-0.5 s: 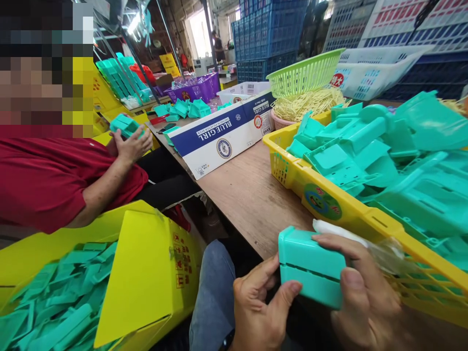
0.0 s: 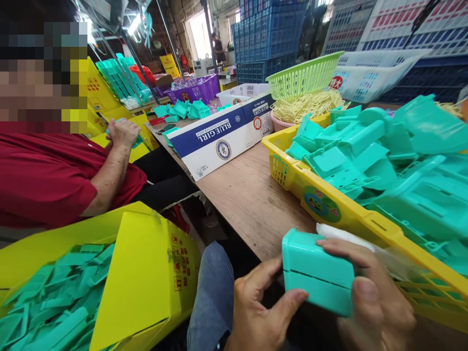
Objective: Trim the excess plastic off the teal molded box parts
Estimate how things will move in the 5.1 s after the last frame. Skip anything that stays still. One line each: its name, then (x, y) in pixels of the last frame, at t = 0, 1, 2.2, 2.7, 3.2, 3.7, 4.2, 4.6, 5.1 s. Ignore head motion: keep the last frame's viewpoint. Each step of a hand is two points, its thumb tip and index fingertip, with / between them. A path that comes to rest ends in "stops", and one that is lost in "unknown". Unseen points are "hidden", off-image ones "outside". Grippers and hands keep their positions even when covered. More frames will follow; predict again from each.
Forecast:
teal molded plastic box: (318, 272) (303, 281) (308, 291) (299, 280) (307, 296) (316, 320) (310, 298) (318, 304) (310, 284)
left hand: (309, 297)/(295, 261) (307, 315)/(299, 252) (308, 318)/(270, 267) (313, 323)/(276, 246) (331, 344)/(292, 263) outside/(295, 275) (299, 315)/(300, 269) (313, 320)/(309, 283) (310, 307)/(299, 259)
right hand: (354, 277)/(326, 252) (320, 273)/(297, 253) (384, 261)/(306, 243) (339, 259)/(299, 241) (349, 271)/(299, 243) (354, 280)/(302, 263) (364, 308)/(298, 254) (349, 276)/(302, 268) (333, 262)/(300, 250)

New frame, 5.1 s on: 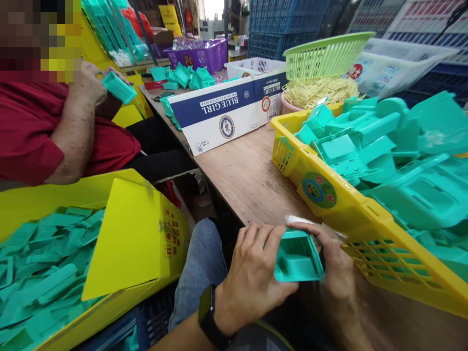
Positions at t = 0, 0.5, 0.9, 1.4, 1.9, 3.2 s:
teal molded plastic box: (298, 256) (273, 255) (294, 265) (301, 258) (305, 255) (315, 308)
left hand: (293, 274)/(291, 235) (278, 270)/(275, 235) (305, 284)/(292, 252) (307, 291)/(296, 243) (317, 288)/(303, 233) (301, 329)/(281, 259)
right hand: (324, 238)/(292, 228) (274, 258)/(269, 229) (314, 256)/(287, 239) (325, 248)/(300, 228) (333, 236)/(308, 230) (434, 317)/(309, 260)

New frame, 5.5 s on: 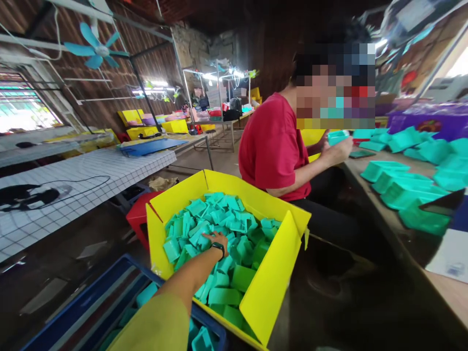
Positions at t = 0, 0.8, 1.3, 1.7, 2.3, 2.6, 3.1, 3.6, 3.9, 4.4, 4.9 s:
teal plastic side panel: hidden (235, 230) outside hidden hidden outside outside stops
teal plastic side panel: hidden (236, 229) outside outside hidden hidden hidden outside outside outside outside
left hand: (234, 239)/(230, 237) (228, 238)/(229, 222) unknown

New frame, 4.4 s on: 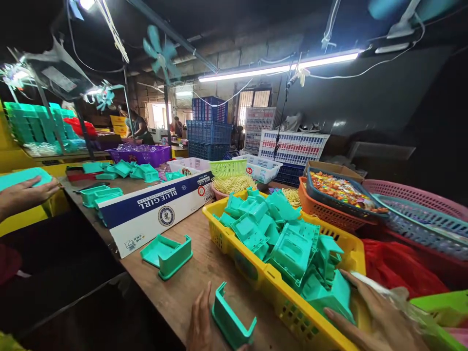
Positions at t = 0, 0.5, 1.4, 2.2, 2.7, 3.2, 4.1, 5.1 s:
teal plastic side panel: (232, 320) (209, 324) (213, 341) (215, 349) outside outside (229, 336) outside
teal molded box body: (328, 297) (284, 337) (234, 331) (236, 334) (239, 344) outside outside (239, 323)
left hand: (234, 336)/(208, 285) (219, 344)/(196, 290) outside/(218, 292) outside/(223, 301) outside/(219, 298) outside/(209, 296) outside/(221, 328) outside/(223, 307)
right hand: (334, 304)/(337, 273) outside/(300, 310) outside/(231, 299) outside/(235, 299) outside/(240, 305) outside/(242, 311) (259, 315)/(234, 312) (259, 312)/(242, 288)

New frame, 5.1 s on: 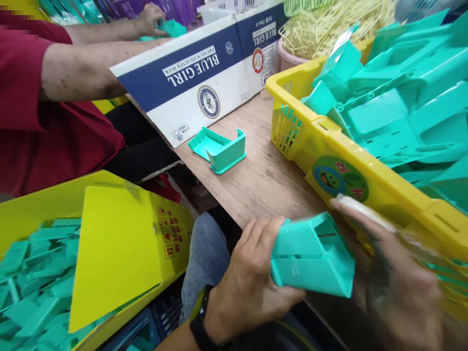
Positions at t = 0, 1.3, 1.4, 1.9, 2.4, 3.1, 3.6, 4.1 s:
teal plastic side panel: (307, 271) (317, 266) (308, 264) (303, 261) (308, 271) (301, 274) (328, 310) (313, 291)
teal molded box body: (314, 246) (318, 238) (312, 236) (308, 237) (311, 237) (302, 243) (326, 272) (347, 307)
left hand: (298, 278)/(293, 225) (345, 294)/(285, 212) (336, 282)/(290, 212) (320, 267)/(297, 214) (309, 281)/(299, 210) (303, 281)/(289, 216) (305, 284)/(308, 232) (326, 308)/(345, 264)
right hand: (380, 267)/(327, 211) (361, 233)/(320, 217) (346, 238)/(317, 214) (340, 237)/(308, 219) (339, 244)/(306, 214) (319, 236)/(287, 219) (350, 273)/(305, 233) (391, 308)/(332, 262)

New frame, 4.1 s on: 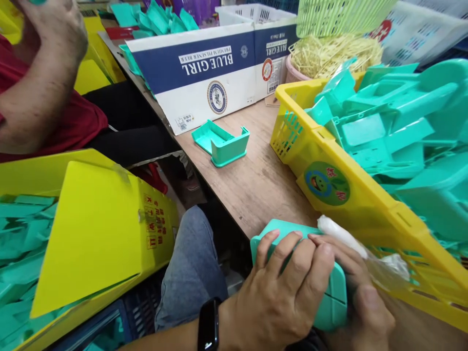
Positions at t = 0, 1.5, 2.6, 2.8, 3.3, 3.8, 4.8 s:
teal plastic side panel: (300, 273) (302, 245) (303, 243) (300, 244) (317, 289) (290, 264) (310, 313)
teal molded box body: (328, 285) (333, 273) (332, 276) (326, 277) (324, 268) (315, 252) outside
left hand: (311, 284)/(329, 249) (324, 284)/(323, 236) (328, 286)/(317, 246) (332, 292)/(315, 246) (316, 295)/(314, 239) (320, 305)/(274, 213) outside/(281, 295)
right hand: (360, 286)/(317, 249) (333, 275)/(338, 268) (336, 276)/(338, 276) (339, 279)/(335, 268) (360, 269)/(312, 238) (378, 279)/(348, 222) unknown

